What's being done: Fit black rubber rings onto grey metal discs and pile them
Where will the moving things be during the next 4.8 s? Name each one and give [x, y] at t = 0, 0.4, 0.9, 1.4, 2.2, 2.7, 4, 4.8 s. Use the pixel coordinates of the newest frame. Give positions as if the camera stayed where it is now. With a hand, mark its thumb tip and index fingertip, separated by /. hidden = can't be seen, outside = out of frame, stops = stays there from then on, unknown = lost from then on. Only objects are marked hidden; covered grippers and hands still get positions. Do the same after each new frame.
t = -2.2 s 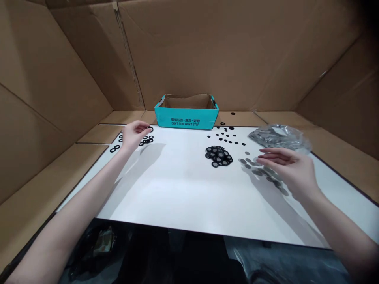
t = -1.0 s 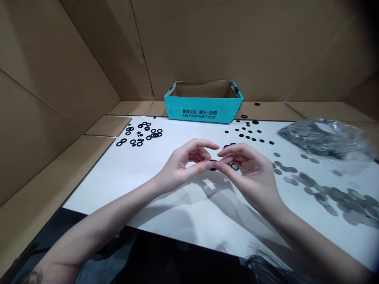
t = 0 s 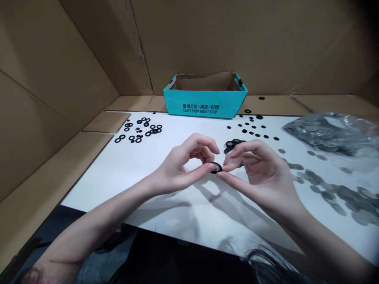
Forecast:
black rubber ring: [216, 167] [216, 167] [212, 171] [208, 172] [209, 168] [209, 167] [214, 169] [217, 169]
grey metal disc: [215, 167] [216, 168] [211, 171] [208, 173] [209, 169] [209, 168] [214, 169] [217, 169]
left hand: [218, 168]/[215, 157] [218, 167]/[213, 157] [212, 171]/[224, 168] [208, 174]/[223, 166] [210, 172]/[220, 164] [208, 171]/[220, 162] [218, 181]/[228, 158] [227, 192]/[232, 154]
right hand: [215, 171]/[232, 160] [214, 172]/[231, 161] [211, 174]/[223, 157] [211, 173]/[224, 159] [212, 169]/[222, 163] [212, 169]/[225, 163] [217, 165]/[227, 160] [219, 167]/[223, 162]

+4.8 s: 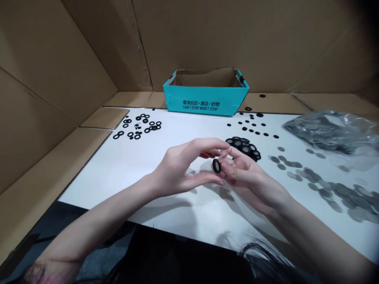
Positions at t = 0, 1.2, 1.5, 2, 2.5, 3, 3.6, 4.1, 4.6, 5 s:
black rubber ring: [217, 166] [233, 145] hidden hidden hidden hidden hidden hidden hidden hidden
grey metal disc: [217, 166] [233, 145] hidden hidden hidden hidden hidden hidden hidden hidden
black rubber ring: [137, 136] [137, 136] [137, 136] [137, 136] [137, 136] [135, 134] [136, 132] [197, 149] [215, 156] [214, 157]
grey metal disc: [290, 163] hidden hidden hidden hidden hidden [290, 162] [249, 153] [215, 158] [214, 160]
left hand: [227, 189]/[234, 150] [199, 145]/[202, 116] [169, 122]/[170, 105] [127, 124]/[127, 113] [141, 136]/[140, 134] [139, 138]/[141, 133] [141, 133]/[142, 129] [197, 151]/[203, 146] [217, 163]/[222, 151] [216, 162]/[219, 149]
right hand: [219, 164]/[223, 159] [232, 148]/[242, 141] [251, 145]/[255, 138] [308, 159]/[298, 143] unknown

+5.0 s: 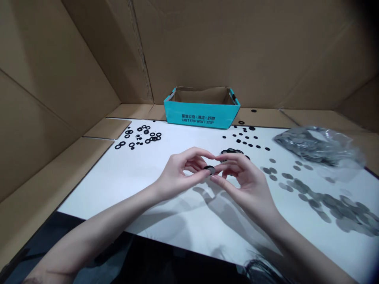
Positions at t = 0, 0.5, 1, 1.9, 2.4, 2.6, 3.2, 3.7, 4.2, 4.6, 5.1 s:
black rubber ring: [209, 169] [208, 175] [210, 178] [210, 179] [207, 184] [208, 182] [208, 183] [211, 183] [212, 182] [207, 182] [207, 182]
grey metal disc: [210, 171] [209, 174] [211, 178] [210, 179] [207, 185] [208, 183] [207, 183] [211, 183] [211, 181] [207, 182] [207, 182]
left hand: [212, 173]/[215, 162] [211, 174]/[216, 166] [214, 177]/[210, 167] [214, 180]/[212, 170] [209, 188]/[213, 180] [211, 186]/[215, 179] [207, 185]/[215, 181] [212, 186]/[211, 178] [211, 185]/[213, 178] [208, 186]/[216, 182] [207, 186]/[213, 180]
right hand: [212, 172]/[217, 161] [211, 177]/[217, 163] [212, 183]/[222, 167] [211, 182]/[218, 165] [211, 187]/[220, 173] [211, 185]/[219, 173] [213, 183]/[220, 174] [216, 183]/[232, 179] [215, 182]/[228, 177] [213, 182]/[220, 175] [214, 182]/[225, 182]

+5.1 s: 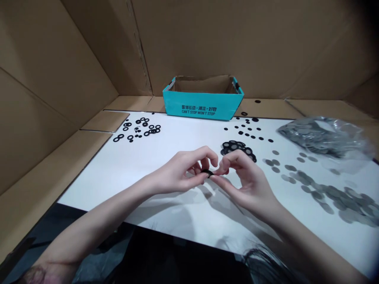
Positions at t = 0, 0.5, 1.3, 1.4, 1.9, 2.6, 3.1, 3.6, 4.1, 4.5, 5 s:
black rubber ring: [207, 173] [215, 171] [209, 170] [209, 170] [219, 170] [217, 173] [220, 179] [220, 180] [220, 178] [219, 178] [241, 152]
grey metal disc: [207, 174] [215, 171] [209, 170] [209, 170] [219, 170] [217, 173] [220, 178] [220, 180] [220, 178] [219, 178] [241, 152]
left hand: [207, 177]/[213, 172] [220, 181]/[218, 162] [209, 175]/[217, 163] [209, 174]/[216, 162] [224, 184]/[234, 165] [222, 176]/[235, 167] [221, 182]/[239, 172] [220, 187]/[242, 171] [228, 196]/[237, 156] [231, 197]/[231, 153] [172, 135]/[169, 117]
right hand: [215, 174]/[226, 173] [216, 169]/[226, 162] [214, 169]/[230, 166] [215, 169]/[231, 166] [221, 166]/[231, 161] [220, 171]/[227, 159] [217, 184]/[230, 160] [217, 185]/[232, 162] [227, 173]/[213, 162] [228, 174]/[210, 165] [234, 154]/[239, 149]

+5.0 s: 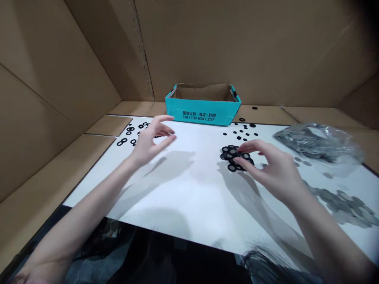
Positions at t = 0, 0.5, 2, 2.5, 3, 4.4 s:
black rubber ring: [133, 142] [133, 141] [158, 134] [198, 152] [207, 166] [206, 169]
grey metal disc: hidden hidden [273, 166] [249, 160] [211, 164] [207, 168]
left hand: [175, 140]/[172, 123] [135, 143]/[135, 142] [161, 133]/[161, 133] [197, 153]/[195, 149] [209, 171]/[208, 160] [208, 166]/[212, 158]
right hand: [232, 159]/[237, 154] [262, 154]/[262, 150] [270, 164]/[274, 159] [246, 160]/[251, 158] [209, 165]/[219, 157] [211, 170]/[217, 162]

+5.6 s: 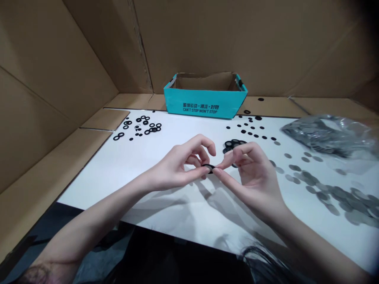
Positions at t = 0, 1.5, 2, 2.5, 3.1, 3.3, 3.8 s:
black rubber ring: [208, 169] [204, 172] [206, 171] [207, 171] [213, 168] stops
grey metal disc: [208, 170] [204, 173] [206, 172] [207, 172] [213, 168] stops
left hand: [211, 172]/[212, 159] [204, 178]/[214, 163] [208, 177]/[213, 164] [210, 178]/[215, 167] [216, 178]/[224, 157] [219, 179]/[223, 154] [215, 177]/[221, 154]
right hand: [216, 167]/[232, 164] [214, 172]/[220, 172] [214, 171]/[226, 171] [216, 173]/[223, 174] [215, 165]/[226, 162] [216, 166]/[224, 162] [219, 166]/[229, 162]

